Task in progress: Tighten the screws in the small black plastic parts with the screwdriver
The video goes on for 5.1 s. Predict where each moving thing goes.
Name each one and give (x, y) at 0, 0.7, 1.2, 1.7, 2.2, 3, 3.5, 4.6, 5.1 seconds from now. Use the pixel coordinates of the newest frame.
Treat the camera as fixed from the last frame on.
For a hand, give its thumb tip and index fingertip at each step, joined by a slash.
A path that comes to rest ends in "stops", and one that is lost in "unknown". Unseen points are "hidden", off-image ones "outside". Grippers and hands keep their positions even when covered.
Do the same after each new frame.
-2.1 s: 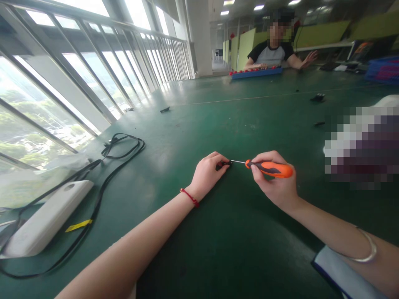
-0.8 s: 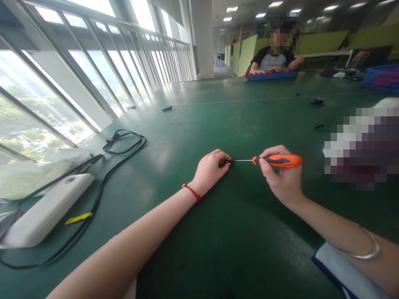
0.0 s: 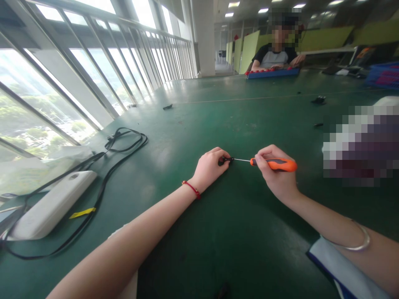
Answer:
right hand: (254, 157)/(258, 162) (253, 157)/(260, 158) (253, 158)/(259, 157) (252, 159)/(258, 157) (253, 162)/(262, 152) (253, 163)/(259, 153) (252, 163)/(260, 151) (252, 163)/(260, 149) (251, 163)/(256, 155)

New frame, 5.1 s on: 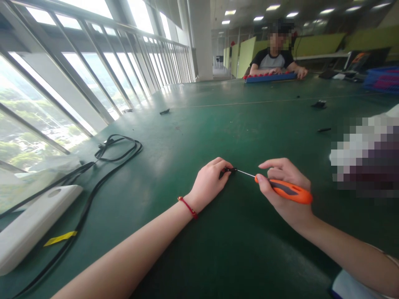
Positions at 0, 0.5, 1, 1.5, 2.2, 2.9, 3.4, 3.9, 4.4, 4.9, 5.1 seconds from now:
orange and black screwdriver: (277, 186) (276, 178) (278, 183) (272, 168) (276, 181) (275, 178) (274, 176) (272, 181) stops
left hand: (229, 171)/(233, 171) (229, 171)/(233, 171) (228, 171)/(232, 171) (224, 171)/(228, 161) (226, 171)/(228, 170) stops
right hand: (256, 176)/(262, 167) (259, 176)/(267, 165) (259, 176)/(265, 165) (260, 167)/(260, 163) (263, 173)/(265, 180) (260, 171)/(265, 172) (259, 174)/(267, 165) (258, 175)/(263, 170) (259, 177)/(264, 166) stops

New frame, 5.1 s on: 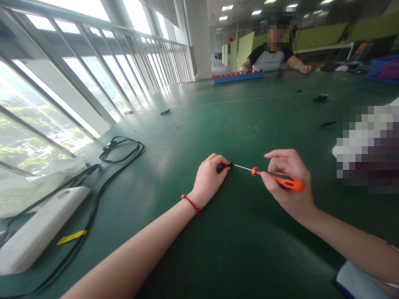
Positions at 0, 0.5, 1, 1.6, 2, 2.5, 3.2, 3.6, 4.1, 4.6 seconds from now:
orange and black screwdriver: (272, 178) (272, 174) (272, 179) (269, 168) (272, 174) (273, 177) (272, 176) (270, 169) (272, 179) (268, 169)
left hand: (227, 168)/(229, 168) (228, 168)/(230, 168) (228, 168)/(230, 168) (228, 168)/(230, 168) (227, 168)/(230, 167) (227, 168)/(230, 167) (227, 168)/(230, 167) (227, 168)/(230, 167) (227, 168)/(229, 167) (235, 172)/(235, 165)
right hand: (260, 173)/(265, 163) (262, 172)/(266, 164) (260, 174)/(264, 163) (261, 176)/(266, 160) (261, 175)/(266, 161) (262, 172)/(262, 167) (261, 172)/(263, 167) (262, 172)/(266, 163) (262, 175)/(260, 175) (258, 167)/(257, 167)

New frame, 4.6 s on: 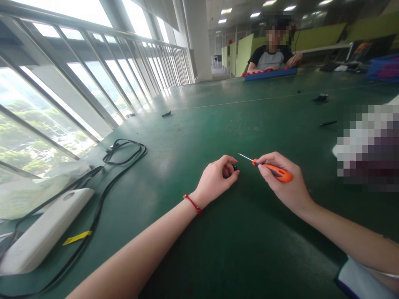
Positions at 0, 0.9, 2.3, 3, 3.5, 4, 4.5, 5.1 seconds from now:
orange and black screwdriver: (269, 169) (263, 168) (258, 170) (257, 170) (257, 171) (257, 171) (257, 171) (262, 167)
small black plastic part: (232, 169) (228, 166) (160, 153) (123, 172) (125, 175) (125, 174) (126, 174) (230, 159)
left hand: (236, 172)/(236, 166) (230, 168)/(232, 168) (167, 156)/(164, 156) (131, 173)/(127, 173) (122, 172)/(118, 171) (126, 172)/(122, 173) (128, 174)/(124, 175) (230, 164)/(232, 162)
right hand: (259, 167)/(258, 167) (254, 170)/(253, 167) (250, 176)/(249, 169) (250, 177)/(249, 170) (250, 178)/(249, 170) (249, 178)/(248, 170) (249, 178)/(248, 170) (254, 171)/(252, 167)

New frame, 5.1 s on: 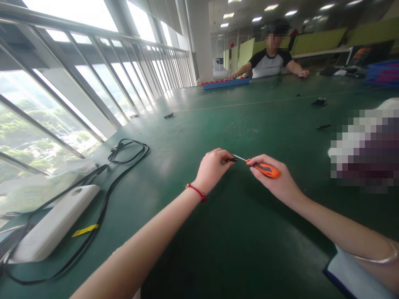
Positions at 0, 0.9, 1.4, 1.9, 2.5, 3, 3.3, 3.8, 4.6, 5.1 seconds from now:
orange and black screwdriver: (259, 167) (270, 173) (273, 174) (272, 172) (273, 172) (271, 166) (271, 173) (269, 165) (273, 178) (273, 175)
right hand: (252, 170)/(250, 167) (259, 170)/(264, 175) (261, 168)/(265, 175) (261, 167)/(266, 173) (261, 167)/(265, 174) (261, 168)/(268, 161) (259, 168)/(266, 164) (260, 170)/(270, 156) (258, 172)/(268, 156) (259, 171)/(263, 163)

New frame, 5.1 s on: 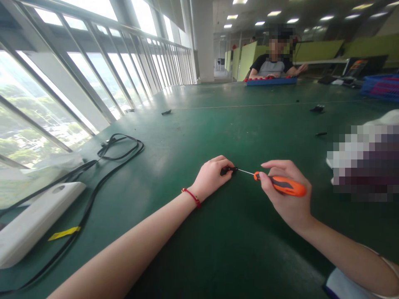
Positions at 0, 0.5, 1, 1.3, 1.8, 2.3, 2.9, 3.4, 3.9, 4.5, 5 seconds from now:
orange and black screwdriver: (274, 182) (271, 172) (273, 185) (276, 182) (275, 184) (273, 171) (275, 184) (273, 171) (274, 184) (271, 182) (275, 185)
right hand: (260, 176)/(264, 168) (258, 179)/(270, 163) (257, 179)/(264, 166) (258, 178)/(270, 159) (258, 178)/(262, 170) (259, 177)/(271, 160) (258, 177)/(264, 168) (258, 178)/(268, 162) (256, 178)/(261, 169) (256, 180)/(264, 164) (257, 177)/(261, 170)

